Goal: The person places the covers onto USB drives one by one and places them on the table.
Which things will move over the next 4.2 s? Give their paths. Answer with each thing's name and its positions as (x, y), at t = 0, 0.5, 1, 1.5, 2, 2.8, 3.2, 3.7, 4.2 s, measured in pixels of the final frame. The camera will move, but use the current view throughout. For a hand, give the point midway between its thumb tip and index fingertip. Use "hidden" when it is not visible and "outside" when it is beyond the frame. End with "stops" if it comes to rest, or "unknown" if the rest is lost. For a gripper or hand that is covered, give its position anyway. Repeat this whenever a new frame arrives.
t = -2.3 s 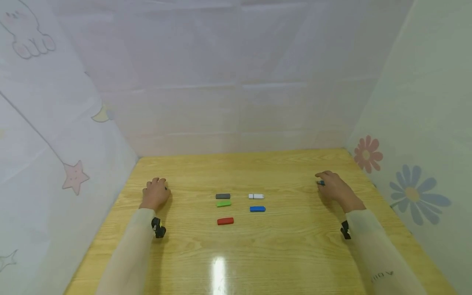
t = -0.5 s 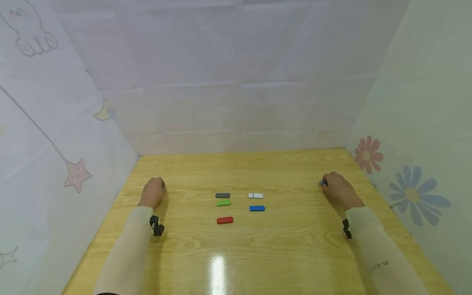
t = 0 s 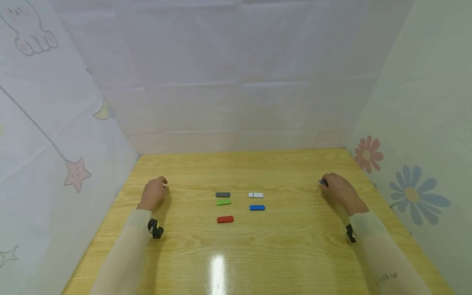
dark teal USB drive: (324, 183) (324, 185) (321, 187) (315, 190) (309, 194) (298, 198) (291, 200) (282, 205) (274, 206)
small teal USB cap: hidden hidden hidden (194, 196) (204, 199) (219, 203) (227, 206) (238, 208) (246, 208)
left hand: (170, 187) (175, 191) (183, 193) (201, 197) (211, 201) (226, 205) (233, 207) (244, 208) (253, 209)
right hand: (328, 185) (328, 188) (326, 187) (320, 190) (315, 195) (302, 201) (295, 203) (287, 207) (278, 209)

